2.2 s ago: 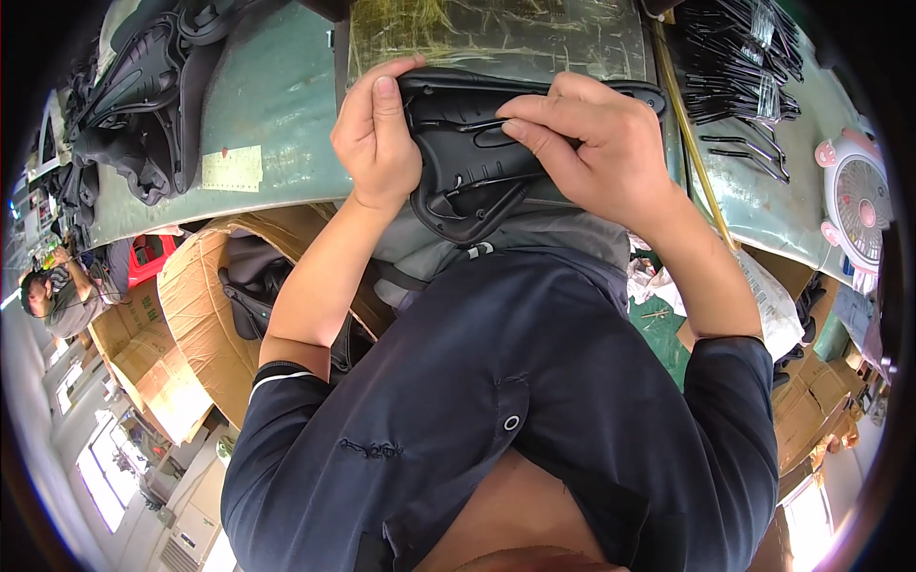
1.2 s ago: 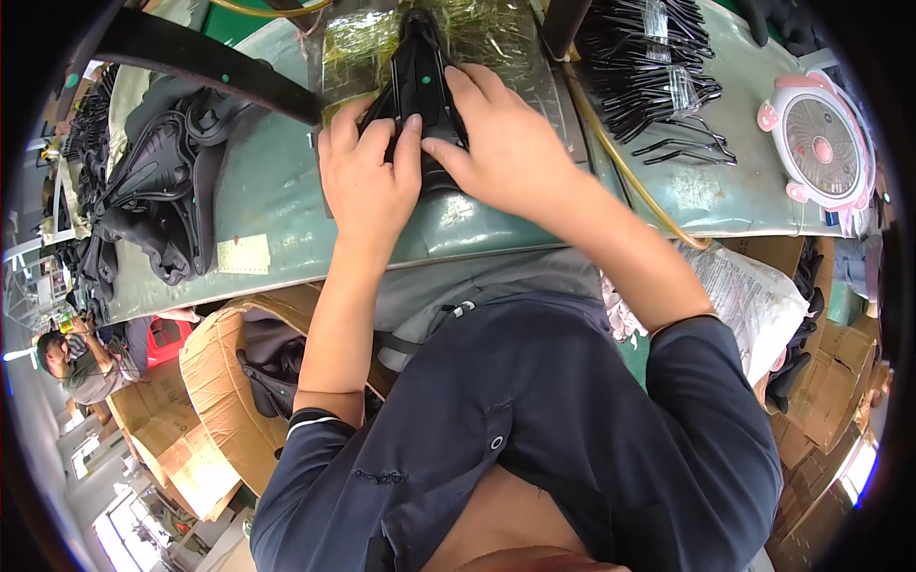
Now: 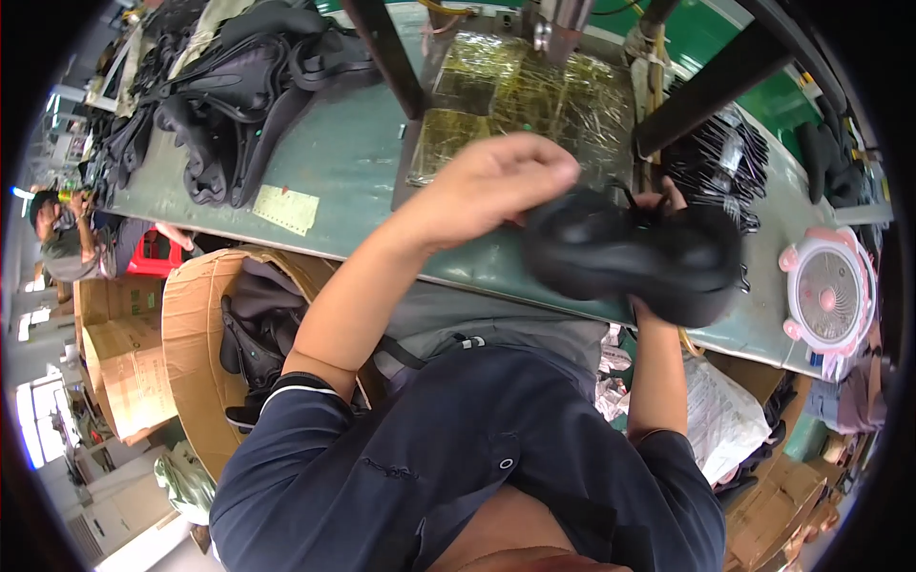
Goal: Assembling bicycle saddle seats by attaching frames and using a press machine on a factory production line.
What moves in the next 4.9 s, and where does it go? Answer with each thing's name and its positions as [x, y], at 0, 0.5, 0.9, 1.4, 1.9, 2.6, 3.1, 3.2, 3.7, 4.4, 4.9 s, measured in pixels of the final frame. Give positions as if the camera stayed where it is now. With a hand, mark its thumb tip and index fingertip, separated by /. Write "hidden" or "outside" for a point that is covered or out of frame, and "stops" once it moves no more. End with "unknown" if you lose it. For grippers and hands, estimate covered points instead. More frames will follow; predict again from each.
black bicycle saddle: hidden [297, 96] [292, 98] [276, 197] [477, 231] [471, 247] [470, 245] [469, 243] [505, 207] [536, 125] [538, 147]
black metal saddle rail: [716, 259] [716, 259] [708, 256] [740, 263] [522, 249] [477, 233] [478, 229] [475, 229] [500, 173] [537, 88] [543, 129]
left hand: [549, 162]/[560, 163] [306, 72]/[309, 91] [295, 56]/[305, 64] [217, 230]/[224, 210] [410, 182]/[391, 157] [417, 177]/[434, 162] [414, 179]/[432, 166] [413, 177]/[431, 164] [468, 193]/[463, 174] [514, 119]/[500, 113] [493, 138]/[485, 111]
right hand: [621, 216]/[650, 180] [784, 177]/[777, 161] [728, 284]/[731, 247] [726, 308]/[752, 270] [529, 276]/[537, 229] [490, 240]/[489, 226] [491, 234]/[491, 222] [490, 233]/[488, 221] [514, 163]/[529, 117] [534, 112]/[585, 81] [594, 156]/[606, 112]

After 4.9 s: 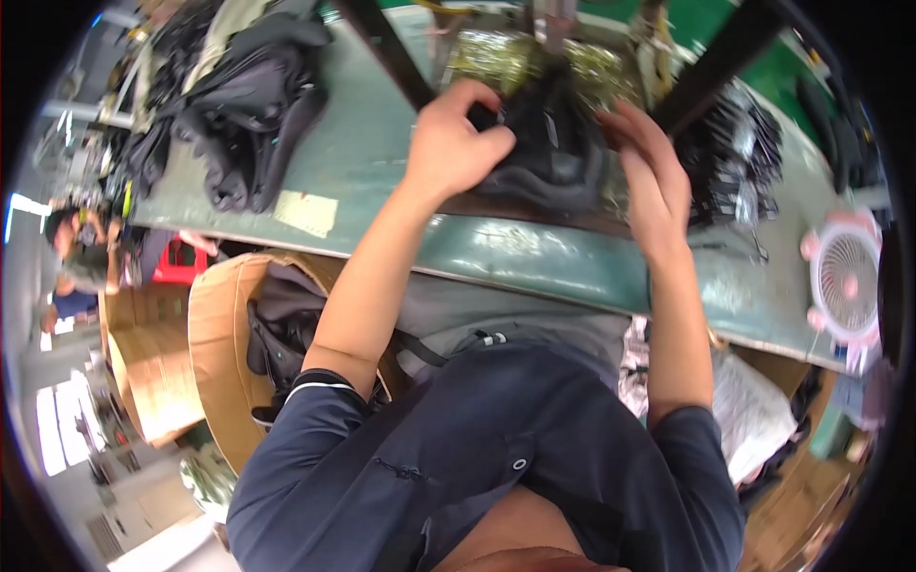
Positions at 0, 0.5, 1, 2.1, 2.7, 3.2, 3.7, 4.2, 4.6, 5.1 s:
black bicycle saddle: [547, 140] [798, 148] hidden hidden hidden hidden hidden hidden hidden hidden
black bicycle saddle: [265, 100] [265, 100] [341, 161] [531, 242] [514, 248] [513, 247] [549, 206] [546, 120] [552, 109] [588, 252]
black metal saddle rail: [737, 243] [736, 246] [734, 248] [599, 259] [538, 258] [522, 239] [542, 187] [544, 87] [546, 89] [576, 190]
left hand: [501, 133]/[491, 107] [329, 125]/[313, 114] [355, 172]/[341, 173] [506, 187]/[495, 165] [458, 172]/[476, 168] [466, 174]/[481, 170] [496, 201]/[491, 183] [526, 111]/[511, 117] [516, 114]/[492, 86] [529, 196]/[533, 171]
right hand: [602, 146]/[612, 99] [765, 172]/[765, 168] [757, 263]/[756, 236] [617, 251]/[611, 231] [556, 257]/[549, 237] [541, 240]/[533, 225] [559, 169]/[573, 119] [558, 123]/[568, 94] [538, 118]/[594, 80] [621, 237]/[647, 168]

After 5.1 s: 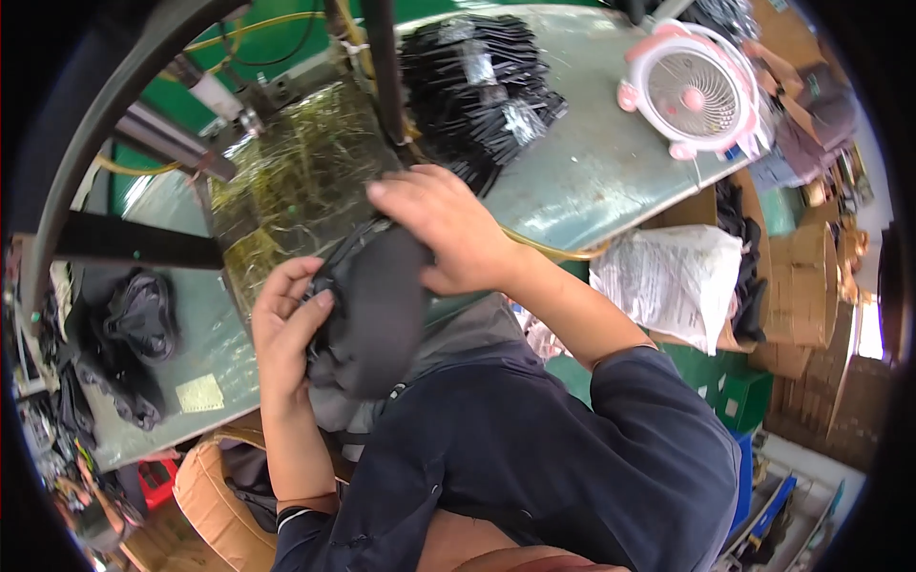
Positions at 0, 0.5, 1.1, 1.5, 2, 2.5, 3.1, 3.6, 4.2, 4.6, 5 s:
bundle of black metal rails: [465, 40] [465, 40] [451, 35] outside [590, 153] [529, 188] [547, 172] stops
bundle of black metal rails: hidden hidden hidden hidden [470, 29] [452, 32] [438, 34] [473, 10] [573, 94] [523, 142] [528, 155]
strip of clear tape: hidden hidden hidden hidden hidden hidden hidden hidden [605, 102] [530, 128] [531, 127]
left hand: [313, 284]/[309, 257] [344, 303]/[344, 292] [520, 234]/[523, 213] [524, 136]/[530, 103] [488, 177]/[491, 143] [503, 235]/[504, 202] [541, 214]/[539, 167] [521, 195]/[533, 151] [535, 198]/[554, 160] [526, 172]/[501, 119] [537, 174]/[516, 112]
right hand: [413, 254]/[379, 188] outside [466, 38]/[448, 20] [499, 11]/outside [619, 169]/[600, 110] [553, 188]/[537, 146] [481, 38]/[447, 7] [486, 36]/outside [559, 84]/[559, 71] [572, 87]/[578, 72] [525, 125]/[528, 109]

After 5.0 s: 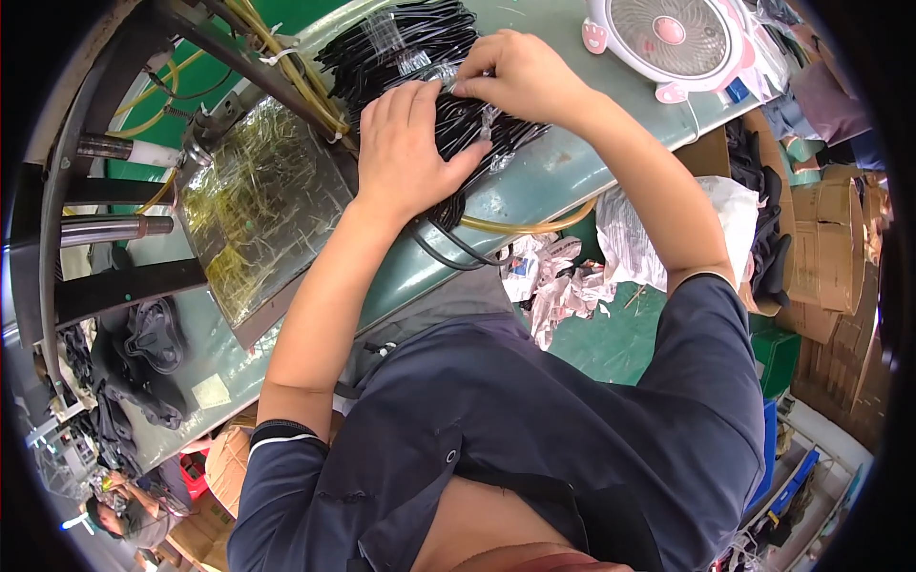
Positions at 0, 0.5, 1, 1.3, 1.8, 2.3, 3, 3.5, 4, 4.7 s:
strip of clear tape: [465, 93] [498, 61] [684, 135] [811, 265] hidden hidden hidden hidden hidden hidden
black bicycle saddle: [150, 398] [150, 398] [150, 398] [150, 398] [150, 398] [150, 398] [150, 398] [152, 393] [135, 399] [268, 335]
left hand: [477, 144]/[437, 82] [471, 145]/[442, 91] [471, 153]/[424, 78] [459, 130]/[419, 70] [513, 229]/[529, 208] [636, 553]/outside [279, 542]/[284, 544] [135, 406]/[153, 411] [154, 418]/[151, 410] [243, 358]/[228, 342]
right hand: [457, 92]/[461, 73] [521, 29]/[535, 26] [730, 135]/[721, 139] [819, 288]/[815, 287] [741, 274]/[741, 276] [681, 193]/[682, 188] [563, 115]/[539, 85] [535, 96]/[514, 86] [483, 130]/[443, 113] [392, 305]/[344, 216]

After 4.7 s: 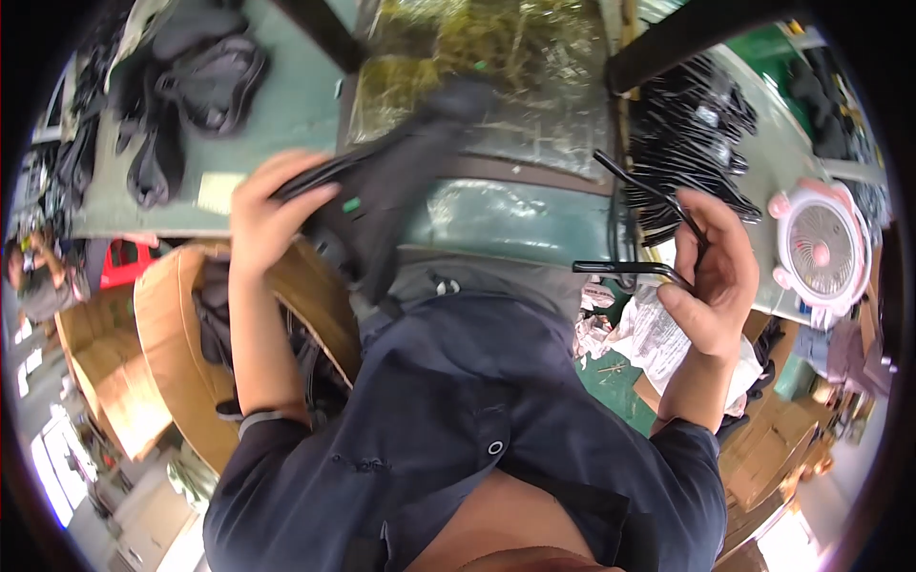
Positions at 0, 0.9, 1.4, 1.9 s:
black bicycle saddle: [384, 186] [424, 195] [429, 189] [497, 98]
black metal saddle rail: [661, 229] [442, 192] [436, 181] [493, 72]
left hand: [326, 188]/[320, 157] [345, 132]/[368, 115] [363, 135]/[374, 118] [467, 111]/[447, 114]
right hand: [653, 290]/[672, 192] [464, 190]/[460, 174] [442, 173]/[439, 161] [495, 122]/[533, 68]

